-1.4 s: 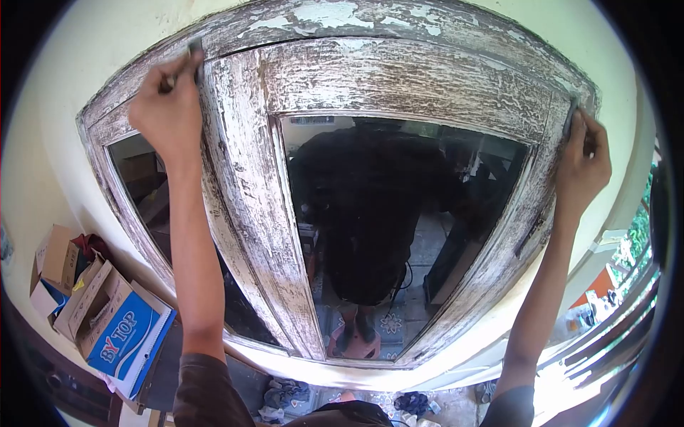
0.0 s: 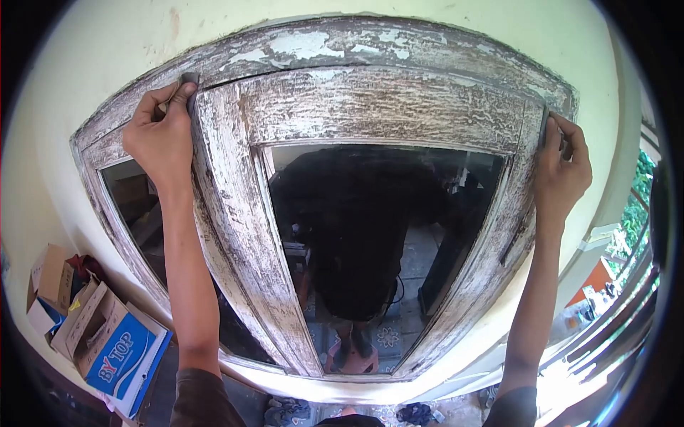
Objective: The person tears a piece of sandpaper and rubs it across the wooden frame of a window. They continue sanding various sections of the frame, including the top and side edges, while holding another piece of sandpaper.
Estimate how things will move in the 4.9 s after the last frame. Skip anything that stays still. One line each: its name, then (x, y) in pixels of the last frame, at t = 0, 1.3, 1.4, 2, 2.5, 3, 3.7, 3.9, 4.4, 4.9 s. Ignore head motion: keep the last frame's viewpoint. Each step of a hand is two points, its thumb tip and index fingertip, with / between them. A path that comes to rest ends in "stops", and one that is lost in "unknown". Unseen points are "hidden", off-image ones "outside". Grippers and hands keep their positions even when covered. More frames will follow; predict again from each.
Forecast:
folded dark sandpaper piece: (189, 81) (198, 149) (187, 95) (173, 72) (190, 64) (194, 65) (195, 133) (190, 105) (198, 76) (182, 77)
folded gray sandpaper piece: (545, 124) (529, 179) (540, 137) (557, 125) (547, 113) (537, 106) (520, 163) (525, 122) (524, 114) (543, 126)
left hand: (184, 94)/(177, 93) (192, 148)/(187, 146) (183, 98)/(171, 101) (171, 74)/(165, 79) (188, 70)/(177, 75) (190, 74)/(180, 78) (197, 130)/(189, 132) (189, 90)/(177, 96) (192, 70)/(181, 76) (180, 79)/(170, 84)
right hand: (558, 127)/(558, 122) (537, 177)/(538, 174) (553, 133)/(554, 130) (562, 124)/(565, 121) (555, 114)/(556, 109) (547, 109)/(547, 105) (525, 161)/(532, 154) (532, 121)/(535, 113) (534, 106)/(538, 101) (552, 126)/(556, 123)

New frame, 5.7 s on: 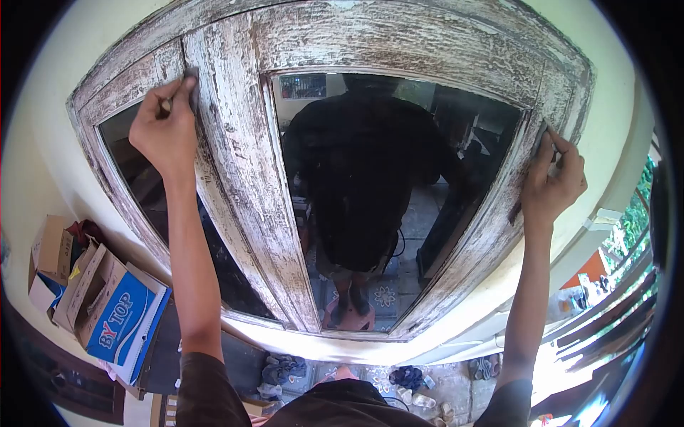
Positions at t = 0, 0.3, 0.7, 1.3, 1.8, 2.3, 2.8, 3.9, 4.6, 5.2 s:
folded dark sandpaper piece: (192, 78) (185, 34) (192, 58) hidden hidden (194, 95) (216, 143) (208, 114) hidden hidden
folded gray sandpaper piece: (543, 139) (561, 96) (560, 96) hidden hidden (537, 144) (514, 180) (528, 160) hidden hidden
left hand: (188, 71)/(178, 72) (189, 35)/(170, 40) (191, 49)/(175, 56) (191, 23)/(182, 39) (180, 45)/(182, 35) (200, 89)/(184, 92) (216, 142)/(209, 146) (208, 111)/(198, 115) (222, 82)/(203, 80) (231, 92)/(216, 95)
right hand: (550, 135)/(552, 130) (570, 93)/(573, 92) (567, 92)/(573, 91) (554, 83)/(568, 86) (551, 88)/(561, 88) (541, 141)/(543, 139) (518, 174)/(523, 173) (540, 153)/(541, 149) (530, 138)/(539, 134) (531, 137)/(539, 138)

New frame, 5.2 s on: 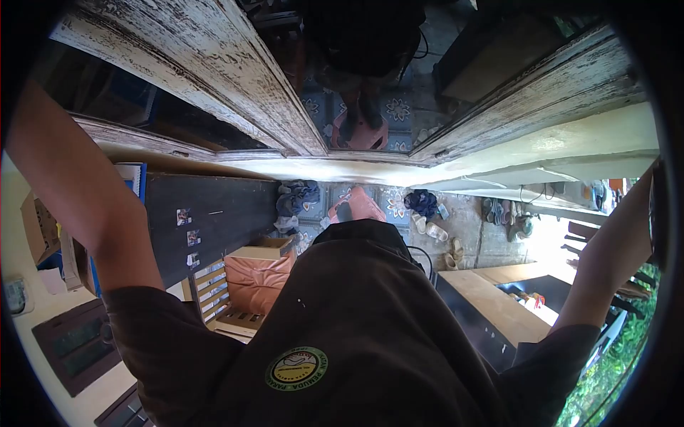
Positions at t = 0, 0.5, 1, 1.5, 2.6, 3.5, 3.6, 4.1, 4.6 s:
folded dark sandpaper piece: hidden (255, 113) (289, 151) (314, 180) (416, 235) (422, 215) (413, 211) (400, 182) (395, 171)
folded gray sandpaper piece: hidden (483, 126) (457, 162) (437, 188) (436, 239) (440, 217) (433, 211) (424, 197) (411, 196)

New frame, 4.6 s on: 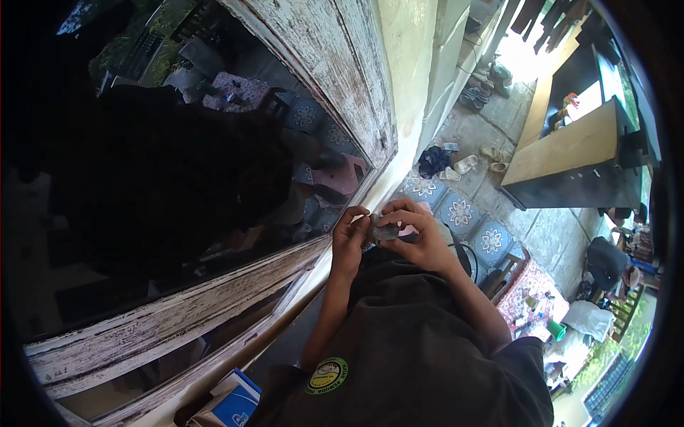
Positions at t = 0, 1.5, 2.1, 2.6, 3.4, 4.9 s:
folded dark sandpaper piece: (358, 225) (418, 146) (429, 148) (419, 136) (350, 153) (359, 169)
folded gray sandpaper piece: (385, 228) (441, 135) (454, 143) (444, 135) (367, 71) (363, 68)
left hand: (364, 214)/(367, 208) (434, 134)/(436, 140) (448, 140)/(444, 142) (442, 134)/(429, 134) (358, 141)/(361, 158) (364, 147)/(358, 163)
right hand: (388, 245)/(384, 223) (457, 130)/(451, 136) (460, 129)/(456, 139) (447, 123)/(441, 126) (366, 77)/(372, 64) (364, 74)/(372, 60)

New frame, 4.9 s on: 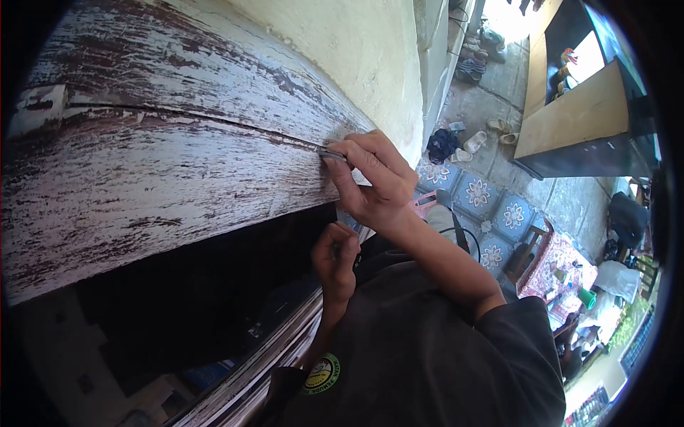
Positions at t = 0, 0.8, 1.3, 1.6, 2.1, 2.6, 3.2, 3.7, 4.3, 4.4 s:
folded dark sandpaper piece: (354, 258) (351, 255) (361, 252) (366, 260) (350, 268) (358, 267) (352, 269) (339, 273) stops
folded gray sandpaper piece: (332, 156) (343, 154) (335, 156) (325, 163) (278, 133) (303, 141) (330, 170) (284, 190) (283, 169) (336, 186)
left hand: (355, 235)/(352, 247) (346, 249)/(357, 249) (367, 248)/(362, 236) (375, 258)/(370, 247) (355, 261)/(349, 257) (359, 261)/(355, 256) (354, 264)/(349, 257) (342, 265)/(333, 258) (337, 268)/(330, 262) (343, 267)/(335, 261)
right hand: (336, 159)/(341, 146) (347, 154)/(349, 142) (335, 157)/(338, 145) (324, 164)/(325, 152) (286, 134)/(281, 119) (322, 147)/(323, 137) (331, 174)/(330, 163) (285, 192)/(275, 194) (296, 177)/(276, 180) (352, 191)/(334, 188)

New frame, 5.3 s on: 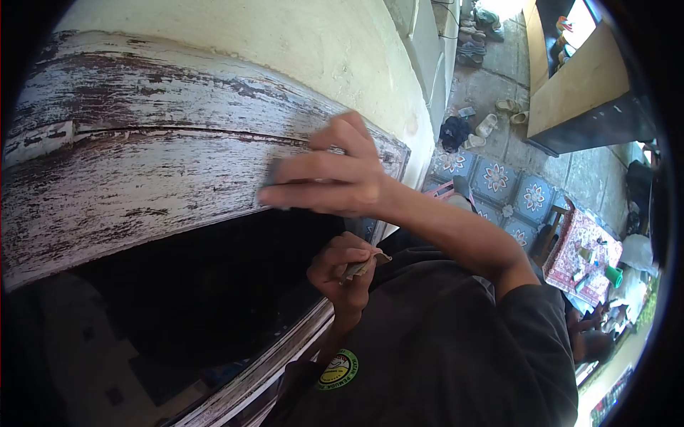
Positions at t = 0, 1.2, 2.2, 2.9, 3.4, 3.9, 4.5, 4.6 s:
folded dark sandpaper piece: (364, 264) (370, 230) (364, 249) (409, 229) (450, 246) (473, 258) (451, 256) (446, 256)
folded gray sandpaper piece: (273, 181) (372, 211) (369, 238) (429, 226) (470, 240) (489, 242) (480, 234) (475, 234)
left hand: (373, 258)/(365, 251) (377, 228)/(377, 217) (371, 241)/(369, 234) (418, 224)/(417, 219) (461, 239)/(458, 235) (482, 246)/(482, 245) (461, 236)/(462, 232) (461, 240)/(460, 231)
right hand: (295, 197)/(272, 191) (386, 217)/(382, 202) (247, 258)/(206, 164) (434, 232)/(423, 215) (474, 256)/(470, 237) (493, 261)/(494, 237) (495, 231)/(482, 246) (489, 234)/(478, 245)

